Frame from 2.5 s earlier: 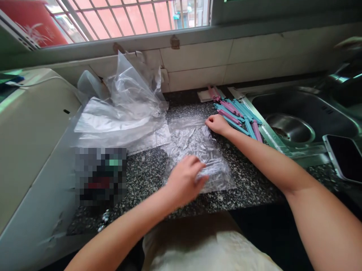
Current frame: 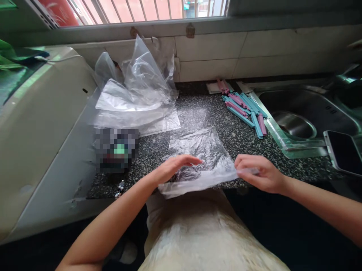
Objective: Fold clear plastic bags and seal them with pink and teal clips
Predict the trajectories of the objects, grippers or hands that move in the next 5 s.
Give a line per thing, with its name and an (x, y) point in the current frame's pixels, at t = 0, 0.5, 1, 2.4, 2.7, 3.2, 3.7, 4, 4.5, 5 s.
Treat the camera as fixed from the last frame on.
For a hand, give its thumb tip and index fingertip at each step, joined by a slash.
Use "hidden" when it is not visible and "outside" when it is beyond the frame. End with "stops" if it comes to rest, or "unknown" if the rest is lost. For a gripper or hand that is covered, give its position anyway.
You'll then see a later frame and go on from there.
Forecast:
small clear plastic bag: (198, 164) (200, 146) (198, 147) (193, 147) (186, 162) (196, 179) (191, 160) (189, 156) (186, 155) (187, 154)
left hand: (183, 158)/(199, 164) (182, 160)/(181, 162) (180, 163)/(179, 165) (175, 144)/(174, 147) (172, 167)/(167, 171) (172, 195)/(181, 177) (174, 174)/(176, 180) (172, 169)/(172, 177) (170, 168)/(167, 173) (183, 172)/(183, 164)
right hand: (238, 172)/(243, 181) (217, 131)/(223, 138) (213, 130)/(219, 131) (206, 165)/(203, 163) (207, 159)/(202, 159) (215, 170)/(212, 171) (211, 163)/(217, 170) (208, 157)/(218, 166) (211, 156)/(212, 158) (208, 165)/(207, 165)

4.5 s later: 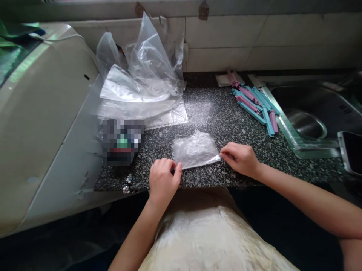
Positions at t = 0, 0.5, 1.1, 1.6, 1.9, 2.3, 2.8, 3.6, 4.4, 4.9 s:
small clear plastic bag: (196, 150) (196, 150) (213, 140) (205, 146) (203, 136) (204, 139) (208, 134) (201, 139) (216, 124) (210, 163)
left hand: (179, 163)/(176, 168) (191, 167)/(192, 159) (205, 144)/(203, 150) (213, 124)/(204, 125) (202, 111)/(195, 119) (201, 122)/(195, 130) (205, 133)/(198, 139) (199, 124)/(194, 130) (198, 129)/(198, 129) (194, 167)/(201, 164)
right hand: (221, 153)/(221, 155) (218, 162)/(216, 161) (223, 143)/(219, 128) (216, 133)/(220, 136) (221, 124)/(223, 127) (220, 124)/(218, 123) (224, 119)/(226, 122) (218, 123)/(218, 126) (229, 128)/(228, 129) (226, 161)/(217, 159)

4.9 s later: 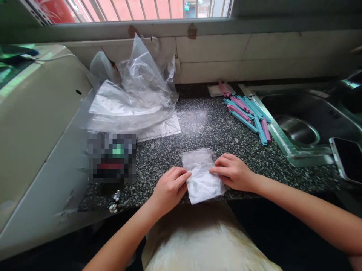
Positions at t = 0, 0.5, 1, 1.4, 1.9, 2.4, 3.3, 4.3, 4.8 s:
small clear plastic bag: (203, 175) (198, 160) (193, 161) (193, 160) (193, 159) (191, 159) (200, 152) (189, 142) (188, 144)
left hand: (186, 181)/(193, 177) (184, 168)/(183, 175) (184, 169)/(181, 169) (181, 169)/(185, 160) (184, 169)/(188, 160) (187, 179)/(189, 164) (195, 140)/(192, 140) (187, 139)/(186, 140) (187, 140)/(186, 139)
right hand: (219, 173)/(210, 171) (208, 158)/(218, 167) (202, 157)/(201, 156) (203, 157)/(201, 155) (198, 160)/(196, 156) (195, 168)/(198, 169) (207, 140)/(209, 142) (268, 125)/(271, 128) (265, 124)/(272, 136)

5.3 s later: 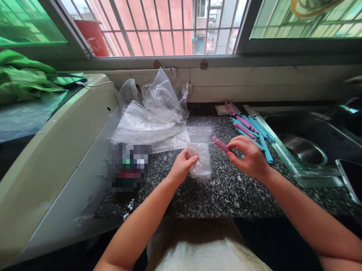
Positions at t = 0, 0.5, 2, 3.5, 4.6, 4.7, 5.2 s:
small clear plastic bag: (200, 160) (201, 166) (202, 172) hidden (199, 163) stops
pink sealing clip: (222, 146) (205, 158) (203, 162) (215, 154) (217, 156) (219, 155) (221, 149)
left hand: (201, 157)/(198, 152) (203, 160)/(203, 159) (195, 148)/(202, 158) unknown
right hand: (229, 151)/(227, 150) (212, 162)/(210, 160) (211, 168)/(211, 167) (225, 155)/(223, 153) (215, 158)/(215, 158) (216, 157)/(217, 157) (218, 151)/(219, 150)

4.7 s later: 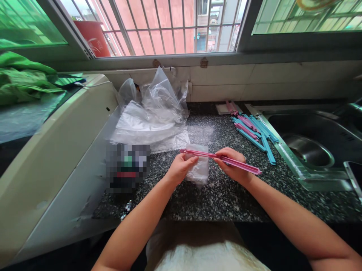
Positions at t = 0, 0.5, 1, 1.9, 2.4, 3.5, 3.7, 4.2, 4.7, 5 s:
small clear plastic bag: (197, 165) (198, 165) (199, 167) (197, 167) (198, 168) (199, 171) (200, 170) (202, 171) (205, 167) (206, 167)
pink sealing clip: (218, 157) (221, 150) (217, 156) (214, 156) (214, 156) (201, 158) (202, 159) (202, 161) (206, 156) (205, 156)
left hand: (200, 157)/(199, 157) (200, 157)/(199, 158) (200, 156)/(201, 157) (198, 155)/(197, 156) (199, 156)/(198, 156) (201, 159)/(201, 159) (202, 161)/(202, 161) (206, 164)/(200, 167) (203, 160)/(200, 157) (203, 157)/(200, 158)
right hand: (215, 158)/(216, 158) (218, 152)/(219, 151) (214, 156)/(214, 156) (212, 159)/(214, 156) (216, 159)/(218, 159) (214, 159)/(213, 150) (214, 157)/(212, 152) (213, 157)/(215, 158) (217, 152)/(218, 156) (216, 153)/(218, 155)

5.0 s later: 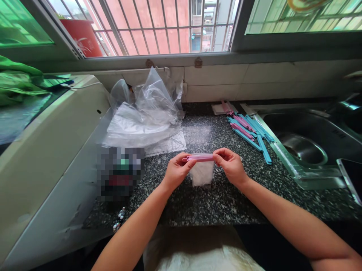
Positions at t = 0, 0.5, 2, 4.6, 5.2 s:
small clear plastic bag: (201, 170) (200, 170) (197, 157) hidden hidden
pink sealing clip: (201, 158) (201, 158) (204, 148) hidden hidden
large clear plastic bag: (157, 96) (157, 96) (157, 96) (144, 97) (180, 114)
right hand: (212, 155)/(214, 157) (209, 160)/(210, 160) (208, 158)/(211, 159) (159, 112)/(158, 114) (208, 133)/(207, 135)

